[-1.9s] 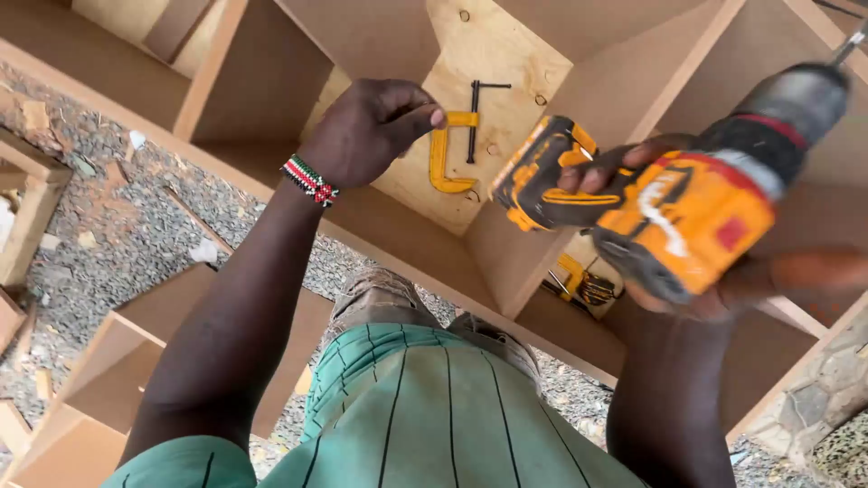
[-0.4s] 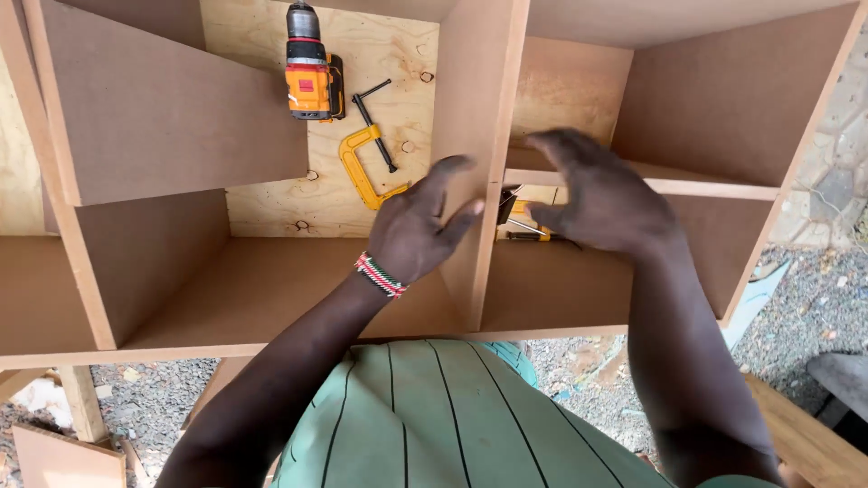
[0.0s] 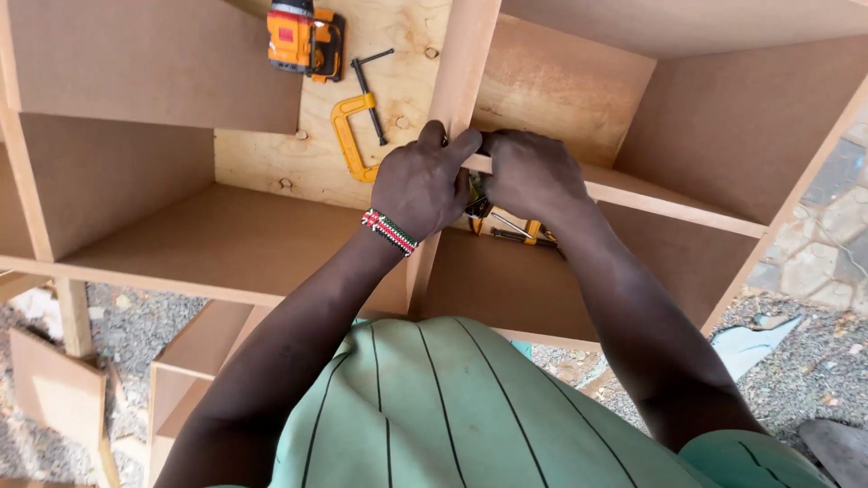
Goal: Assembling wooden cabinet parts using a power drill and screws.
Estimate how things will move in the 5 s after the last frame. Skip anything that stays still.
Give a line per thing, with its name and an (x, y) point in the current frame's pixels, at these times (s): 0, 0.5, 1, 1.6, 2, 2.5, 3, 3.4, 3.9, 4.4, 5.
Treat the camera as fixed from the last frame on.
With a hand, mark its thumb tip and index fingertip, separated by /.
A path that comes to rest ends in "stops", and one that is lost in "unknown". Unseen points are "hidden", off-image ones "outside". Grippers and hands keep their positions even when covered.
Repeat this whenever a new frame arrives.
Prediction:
orange and black cordless drill: (293, 37) (293, 37) (293, 37) (293, 37) (293, 37) (293, 37) (293, 37) (293, 25) (351, 74) (369, 216) (328, 241)
brass wood screw: hidden hidden hidden hidden hidden hidden hidden hidden hidden (391, 53) (396, 88)
left hand: (461, 172)/(481, 134) (458, 176)/(483, 140) (479, 179)/(431, 108) (473, 174)/(446, 126) (480, 158)/(451, 114) (480, 169)/(453, 124) (270, 76)/(284, 69) (141, 42)/(129, 28) outside (391, 25)/(414, 48) (397, 97)/(413, 120)
right hand: (481, 185)/(494, 170) (500, 186)/(500, 185) (493, 180)/(478, 172) (470, 174)/(480, 165) (466, 172)/(478, 160) (482, 179)/(480, 145) (342, 122)/(335, 88) (285, 19)/(289, 38) (294, 73)/(328, 64) (315, 182)/(309, 206) (293, 218)/(313, 207)

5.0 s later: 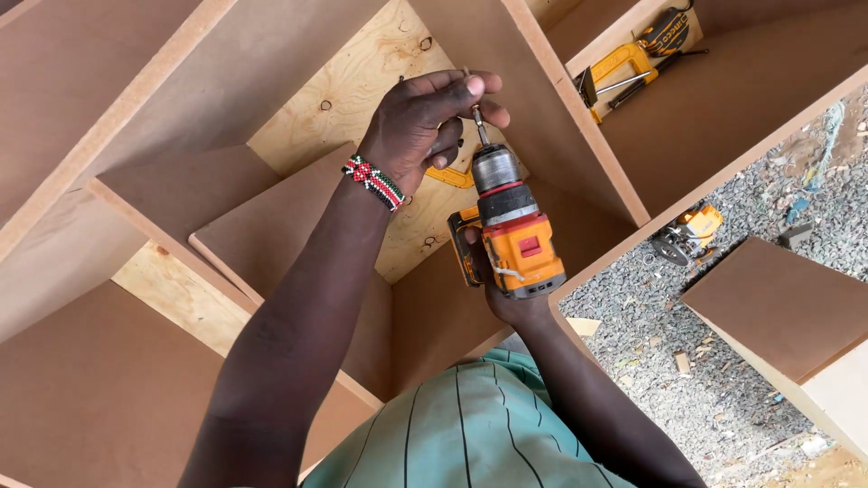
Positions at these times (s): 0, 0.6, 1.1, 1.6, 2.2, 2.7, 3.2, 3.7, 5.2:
orange and black cordless drill: (515, 241) (427, 227) (446, 196) (461, 189) (463, 186) (458, 192) (459, 192) (465, 198) (437, 202)
brass wood screw: (469, 81) (508, 95) (519, 109) (523, 98) (522, 100) (519, 103) stops
left hand: (480, 84)/(499, 89) (504, 110)/(517, 107) (491, 128)/(517, 117) (505, 113)/(511, 115) (504, 115)/(515, 111) (508, 119)/(521, 105) (508, 118)/(523, 103) (508, 120)/(518, 111) (524, 122)/(519, 126)
right hand: (476, 251)/(480, 231) (414, 241)/(436, 205) (397, 200)/(426, 172) (410, 198)/(430, 177) (407, 200)/(415, 187) (409, 198)/(415, 182) (412, 200)/(422, 183) (415, 203)/(421, 184) (417, 219)/(434, 182)

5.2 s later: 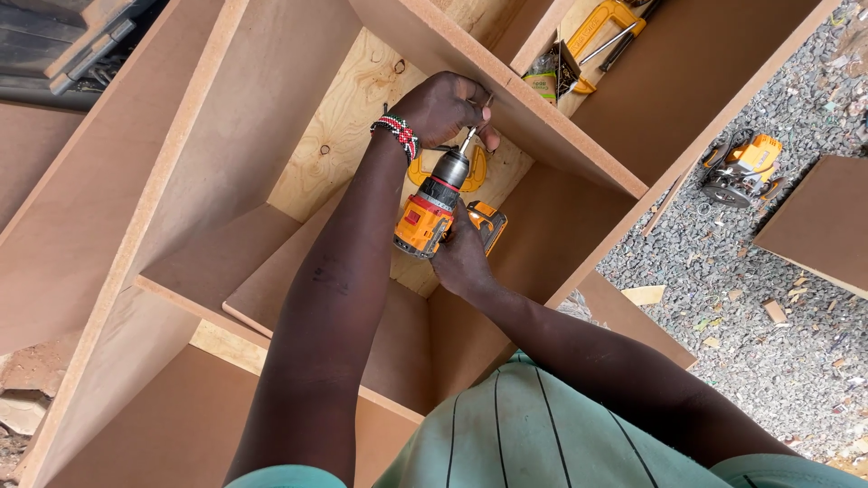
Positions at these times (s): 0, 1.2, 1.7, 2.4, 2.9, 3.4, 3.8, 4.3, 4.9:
orange and black cordless drill: (430, 214) (429, 205) (417, 197) (431, 204) (441, 198) (441, 204) (447, 207) (451, 208) (459, 211)
left hand: (490, 118)/(485, 123) (492, 114)/(493, 122) (359, 224)/(367, 199) (452, 214)/(464, 195) (465, 195)/(477, 199) (471, 202)/(466, 201) (481, 210)/(468, 203) (487, 212)/(474, 201) (489, 220)/(487, 201)
right hand: (416, 234)/(425, 195) (415, 225)/(427, 189) (416, 227)/(436, 187) (461, 247)/(460, 201) (485, 15)/(521, 15) (491, 8)/(523, 10) (495, 9)/(520, 11) (495, 5)/(525, 8) (496, 4)/(526, 7)

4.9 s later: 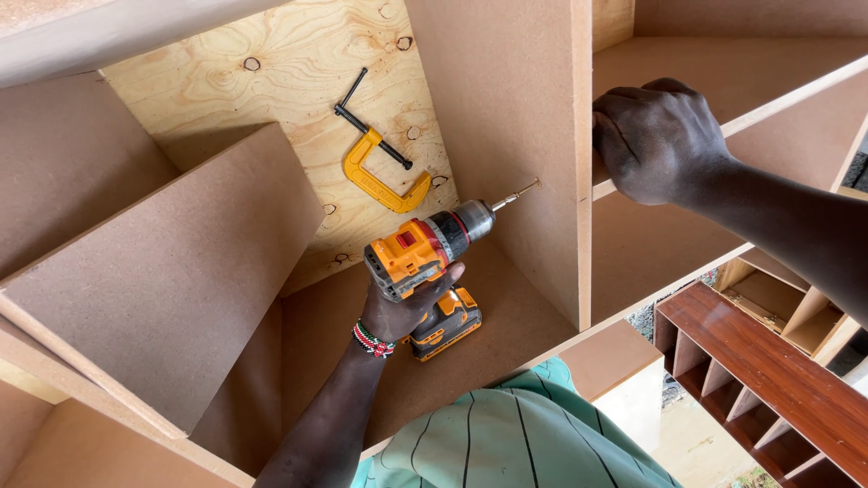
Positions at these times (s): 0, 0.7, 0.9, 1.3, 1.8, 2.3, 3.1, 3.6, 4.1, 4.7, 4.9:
orange and black cordless drill: (415, 253) (420, 260) (421, 262) (425, 260) (428, 256) (435, 257) (422, 267) (436, 263) (443, 252) (422, 233) (381, 244)
brass wood screw: (528, 187) (522, 188) (525, 187) (525, 188) (527, 183) (530, 185) (533, 186) (537, 185) (535, 184) (541, 186) (576, 176)
left hand: (434, 274)/(460, 267) (467, 286)/(436, 255) (469, 293)/(441, 260) (470, 293)/(443, 260) (448, 279)/(474, 266) (453, 283)/(478, 264) (449, 291)/(471, 276) (463, 286)/(481, 271) (467, 279)/(490, 262) (465, 262)/(436, 248) (432, 261)/(402, 237)
right hand: (599, 116)/(610, 135) (603, 122)/(606, 133) (601, 120)/(612, 138) (600, 116)/(611, 138) (601, 116)/(609, 132) (599, 117)/(613, 136) (597, 113)/(598, 125) (599, 114)/(603, 125) (595, 118)/(602, 130) (598, 135)/(599, 134) (641, 106)/(631, 125)

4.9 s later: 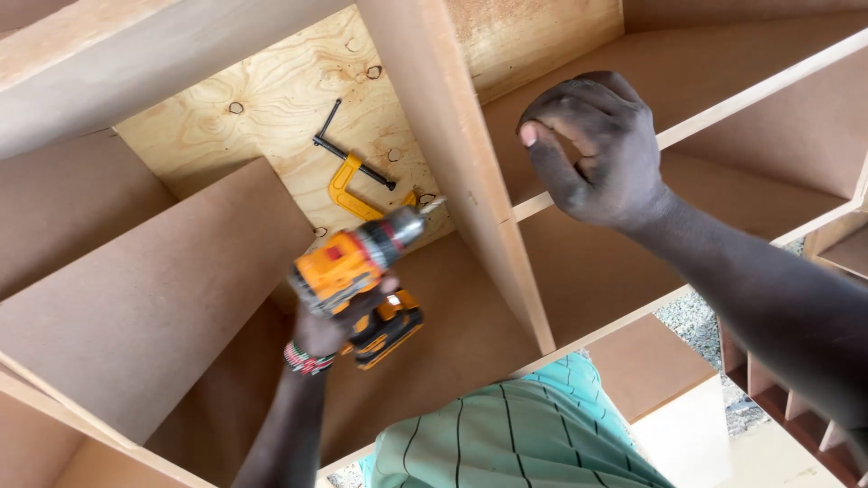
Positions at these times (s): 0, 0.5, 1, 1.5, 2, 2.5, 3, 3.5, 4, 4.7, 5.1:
orange and black cordless drill: (342, 266) (302, 349) (431, 297) (405, 332) (398, 305) (370, 290) (350, 270) (340, 272) (321, 216) (319, 202) (327, 198)
brass wood screw: hidden hidden hidden (337, 198) (296, 221) (344, 138) (375, 125) (395, 135) (434, 173) hidden hidden
left hand: (394, 280)/(363, 258) (365, 337)/(337, 319) (464, 391)/(389, 242) (343, 213)/(339, 183) (308, 251)/(307, 199) (351, 148)/(358, 145) (379, 138)/(393, 140) (395, 154)/(403, 158) (426, 182)/(438, 169) (411, 179)/(430, 154) (415, 172)/(430, 152)
right hand: (531, 123)/(535, 140) (619, 130)/(594, 144) (405, 366)/(390, 318) (410, 363)/(402, 283) (393, 346)/(398, 256) (371, 322)/(381, 239) (371, 305)/(375, 230) (355, 303)/(364, 245) (306, 263)/(362, 238) (323, 240)/(333, 235) (337, 235)/(338, 233)

